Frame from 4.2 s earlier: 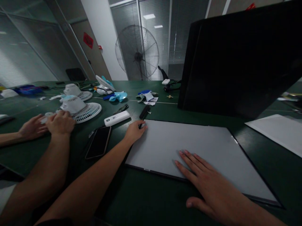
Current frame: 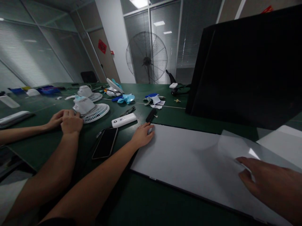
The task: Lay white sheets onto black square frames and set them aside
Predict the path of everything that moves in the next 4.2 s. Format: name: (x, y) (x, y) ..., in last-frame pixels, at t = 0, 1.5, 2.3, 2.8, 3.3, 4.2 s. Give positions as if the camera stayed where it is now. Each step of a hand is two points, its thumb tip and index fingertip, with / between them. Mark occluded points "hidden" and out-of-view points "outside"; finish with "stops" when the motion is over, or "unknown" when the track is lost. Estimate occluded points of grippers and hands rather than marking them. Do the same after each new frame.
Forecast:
translucent white sheet: (262, 166) outside hidden hidden (266, 173) (222, 168)
right hand: (242, 167)/(239, 163) (159, 187)/(150, 171) unknown

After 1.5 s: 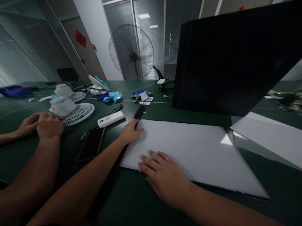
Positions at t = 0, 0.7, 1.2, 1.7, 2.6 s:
translucent white sheet: (271, 143) hidden hidden (225, 149) (195, 152)

